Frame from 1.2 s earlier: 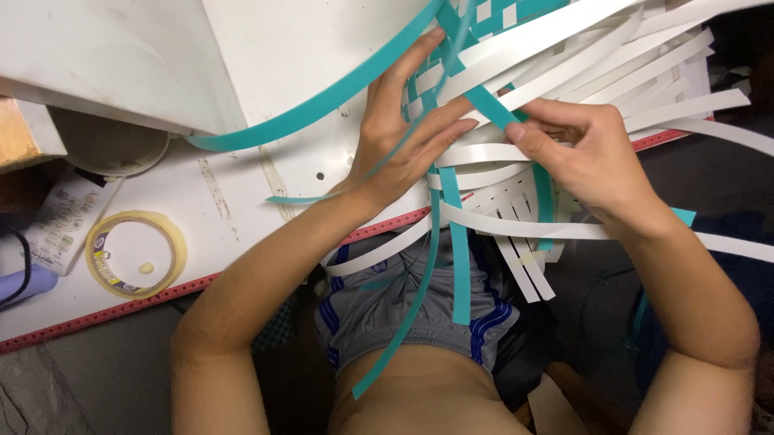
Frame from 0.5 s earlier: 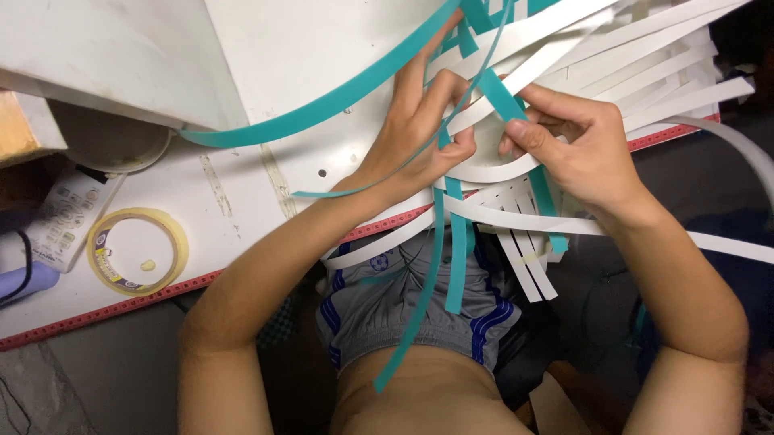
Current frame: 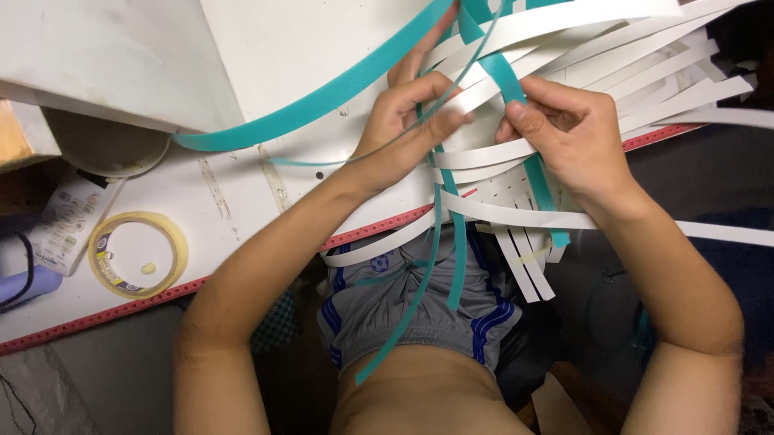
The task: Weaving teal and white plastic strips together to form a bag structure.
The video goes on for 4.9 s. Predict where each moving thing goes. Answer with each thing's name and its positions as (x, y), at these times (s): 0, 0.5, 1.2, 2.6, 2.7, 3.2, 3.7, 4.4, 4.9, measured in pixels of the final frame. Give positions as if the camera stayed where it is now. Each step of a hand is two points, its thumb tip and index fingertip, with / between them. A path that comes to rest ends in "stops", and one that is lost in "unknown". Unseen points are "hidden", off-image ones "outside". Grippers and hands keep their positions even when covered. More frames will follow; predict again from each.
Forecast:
teal and white woven plastic strip bag: (518, 82) (517, 83) (527, 84) (530, 90) (528, 90) (512, 97) (504, 101) (496, 94) (497, 96)
left hand: (462, 120)/(477, 113) (447, 117)/(427, 149) (473, 85)/(488, 78) (456, 133)/(440, 65) (444, 127)/(435, 83) (446, 170)/(469, 149) (442, 155)/(470, 128) (454, 140)/(486, 102) (454, 134)/(485, 102)
right hand: (509, 107)/(495, 87) (508, 102)/(495, 97) (513, 107)/(506, 82) (511, 115)/(506, 129) (516, 119)/(507, 141) (526, 145)/(515, 163) (509, 175)/(508, 181) (512, 167)/(493, 147) (507, 188)/(509, 160)

